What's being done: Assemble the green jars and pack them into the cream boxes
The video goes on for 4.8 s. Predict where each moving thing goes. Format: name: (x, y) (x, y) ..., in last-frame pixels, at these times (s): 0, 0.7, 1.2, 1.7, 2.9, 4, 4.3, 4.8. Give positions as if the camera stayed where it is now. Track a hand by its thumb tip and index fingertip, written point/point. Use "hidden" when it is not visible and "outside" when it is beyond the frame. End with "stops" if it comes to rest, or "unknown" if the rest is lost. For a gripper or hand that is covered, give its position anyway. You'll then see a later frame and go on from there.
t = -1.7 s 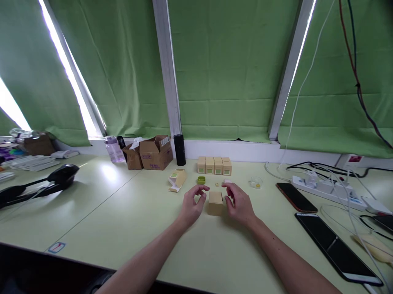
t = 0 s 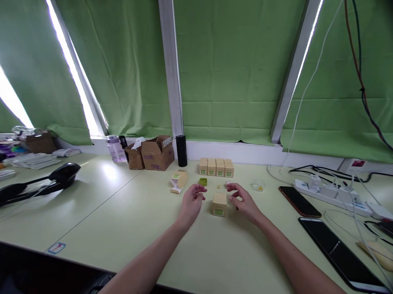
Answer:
small cream box with green label: (220, 204) (240, 174) (239, 172) (239, 172) (237, 166) stops
left hand: (202, 195)/(204, 190) (203, 196)/(205, 192) (205, 198)/(207, 194) (206, 199)/(208, 194) (205, 203)/(210, 197) (201, 187)/(198, 175) (201, 186)/(200, 177) (205, 189)/(207, 180)
right hand: (230, 197)/(227, 188) (241, 177)/(241, 167) (242, 175)/(242, 166) (242, 179)/(240, 176) (241, 175)/(237, 173) (220, 208)/(218, 205) (220, 208)/(218, 205) (223, 204)/(221, 199)

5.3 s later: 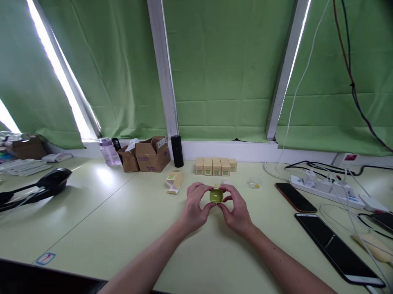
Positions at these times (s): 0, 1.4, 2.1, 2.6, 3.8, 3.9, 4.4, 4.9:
green jar shell: (216, 196) (215, 194) (215, 195) (217, 194) (205, 187) (205, 186) (205, 186) (207, 189)
small yellow pronged piece: (216, 186) (216, 186) (216, 186) (216, 186) (216, 186) (215, 188) (216, 192) (219, 199)
left hand: (211, 202)/(213, 192) (208, 196)/(210, 189) (205, 194)/(209, 193) (207, 196)/(210, 196) (206, 192)/(204, 181) (206, 192)/(204, 181) (206, 193)/(203, 181) (209, 196)/(206, 183)
right hand: (220, 203)/(219, 190) (219, 201)/(218, 187) (218, 202)/(218, 190) (219, 201)/(219, 191) (221, 199)/(214, 193) (221, 197)/(215, 194) (220, 208)/(215, 208) (219, 197)/(218, 195)

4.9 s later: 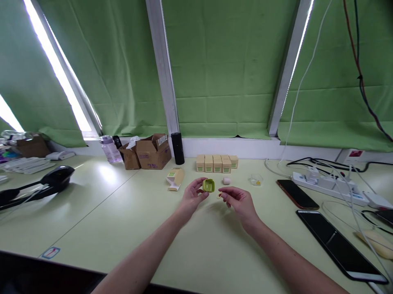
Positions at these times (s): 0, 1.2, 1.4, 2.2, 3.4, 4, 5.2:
green jar shell: (208, 185) (214, 191) (214, 192) (217, 196) stops
left hand: (210, 193)/(207, 180) (215, 200)/(212, 185) (216, 201)/(213, 185) (218, 207)/(216, 189) (221, 209)/(220, 192) (217, 206)/(217, 190) (212, 196)/(212, 200)
right hand: (220, 193)/(219, 191) (222, 194)/(226, 191) (222, 195)/(224, 194) (225, 196)/(221, 195) (223, 198)/(219, 201) (226, 201)/(219, 195) (222, 202)/(217, 191)

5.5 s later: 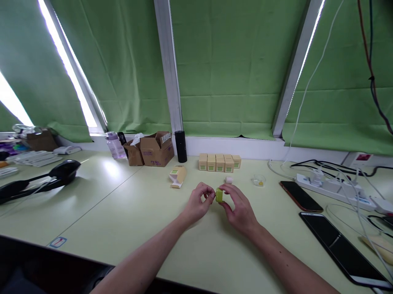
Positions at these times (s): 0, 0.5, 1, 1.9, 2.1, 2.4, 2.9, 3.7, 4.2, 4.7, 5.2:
left hand: (214, 194)/(213, 198) (214, 194)/(213, 198) (214, 194)/(213, 198) (213, 193)/(212, 197) (212, 193)/(211, 197) (211, 191)/(210, 195) (211, 196)/(213, 185) (214, 197)/(219, 186) stops

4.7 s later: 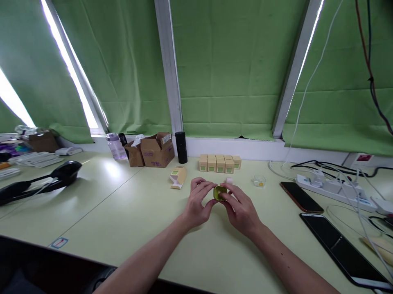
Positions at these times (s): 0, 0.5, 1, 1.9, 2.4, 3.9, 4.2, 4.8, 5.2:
green jar shell: (220, 194) (219, 193) (220, 192) (221, 197) (215, 191) (209, 185) stops
white jar insert: (230, 180) (230, 180) (230, 180) (230, 180) (230, 180) (226, 186) stops
left hand: (216, 198)/(219, 187) (216, 198)/(218, 187) (217, 199)/(218, 185) (215, 200)/(223, 189) (216, 199)/(215, 186) (212, 193)/(206, 179) (212, 194)/(207, 180) (214, 195)/(209, 181) (213, 194)/(210, 181)
right hand: (225, 199)/(217, 194) (224, 199)/(215, 194) (225, 199)/(218, 192) (228, 189)/(223, 198) (225, 194)/(224, 200) (230, 184)/(227, 184) (228, 187)/(227, 184) (221, 191)/(224, 184) (224, 188)/(223, 184)

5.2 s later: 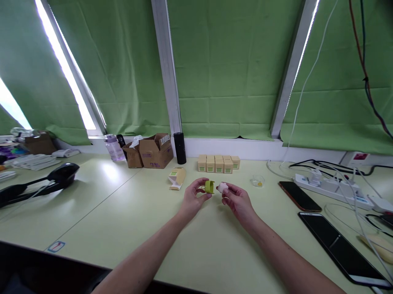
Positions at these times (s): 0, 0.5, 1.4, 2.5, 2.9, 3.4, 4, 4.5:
green jar shell: (209, 187) (213, 191) (214, 194) (212, 187) (212, 190) stops
white jar insert: (223, 189) (220, 192) (219, 193) (215, 189) (215, 194) stops
left hand: (212, 195)/(209, 181) (214, 199)/(213, 185) (215, 201)/(214, 189) (214, 191)/(214, 182) (217, 195)/(221, 185) stops
right hand: (223, 188)/(222, 185) (218, 192)/(218, 189) (217, 192)/(216, 188) (216, 196)/(218, 186) (221, 197)/(213, 188) stops

